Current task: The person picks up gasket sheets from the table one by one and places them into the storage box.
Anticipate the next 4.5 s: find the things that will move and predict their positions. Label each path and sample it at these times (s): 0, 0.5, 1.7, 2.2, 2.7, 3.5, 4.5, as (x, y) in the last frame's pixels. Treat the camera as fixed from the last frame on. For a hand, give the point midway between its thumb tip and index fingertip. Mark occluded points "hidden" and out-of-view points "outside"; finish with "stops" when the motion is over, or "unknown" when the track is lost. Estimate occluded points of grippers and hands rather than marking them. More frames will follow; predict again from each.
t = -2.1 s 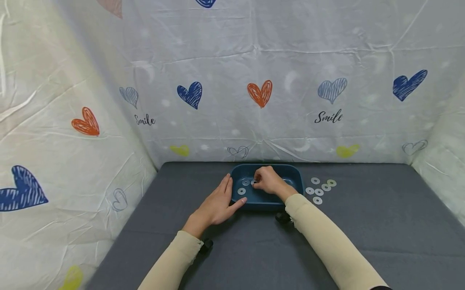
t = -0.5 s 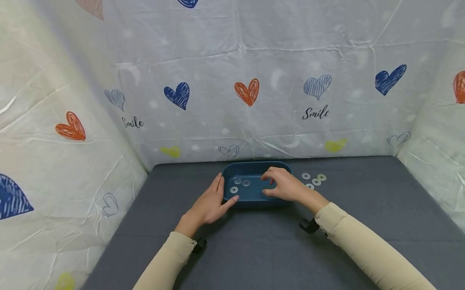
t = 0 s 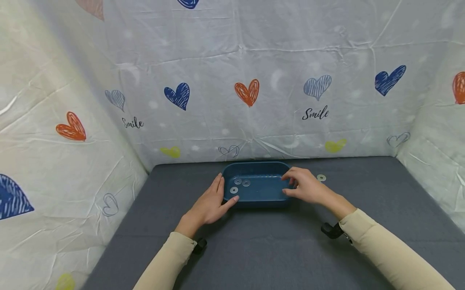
yellowish metal gasket washer: (321, 177) (321, 177) (321, 177) (320, 178) (320, 179) (325, 176) (310, 180)
right hand: (267, 184) (290, 180) (306, 176) (303, 175) (304, 177) (307, 176) (292, 180)

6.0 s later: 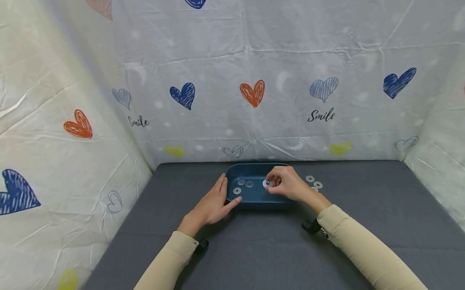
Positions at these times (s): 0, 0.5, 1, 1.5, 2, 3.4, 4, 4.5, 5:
yellowish metal gasket washer: (267, 184) (254, 184) (248, 186) (247, 190) stops
right hand: (251, 184) (239, 184) (233, 185) (231, 189) (232, 188) (272, 187) (294, 185) (302, 185) (303, 183)

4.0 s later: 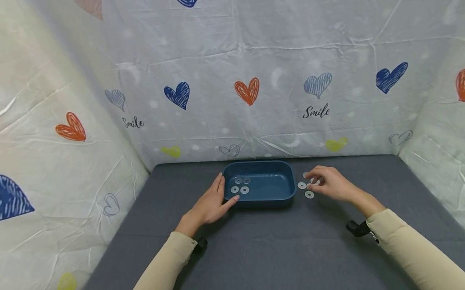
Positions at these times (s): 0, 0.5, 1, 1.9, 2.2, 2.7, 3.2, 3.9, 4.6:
round metal gasket washer: (314, 181) (314, 181) (314, 181) (313, 181) (314, 182) (316, 181) (317, 180) (304, 180) (292, 183)
right hand: (291, 182) (299, 182) (300, 180) (297, 179) (298, 181) (299, 181) (299, 180) (288, 180) (275, 184)

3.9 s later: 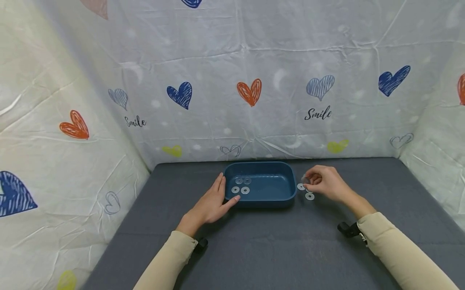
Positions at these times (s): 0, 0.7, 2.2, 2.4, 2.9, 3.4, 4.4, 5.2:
round metal gasket washer: (305, 181) (293, 184) (259, 179) (258, 178) (255, 182) stops
right hand: (289, 181) (276, 185) (244, 179) (243, 179) (241, 181) (240, 181) (258, 183) (282, 185)

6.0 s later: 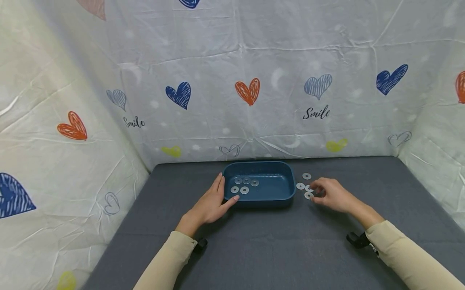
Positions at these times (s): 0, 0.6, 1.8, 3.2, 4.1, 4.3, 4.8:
right hand: (294, 192) (291, 195) (287, 196) (287, 199) (288, 200) (288, 199) (290, 192)

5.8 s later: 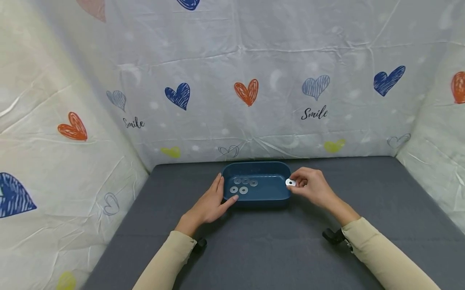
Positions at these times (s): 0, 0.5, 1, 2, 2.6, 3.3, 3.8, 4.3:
round metal gasket washer: (291, 183) (278, 179) (266, 176) (260, 179) stops
right hand: (273, 183) (261, 180) (250, 178) (244, 179) (246, 180) (250, 175) (263, 176) (275, 179)

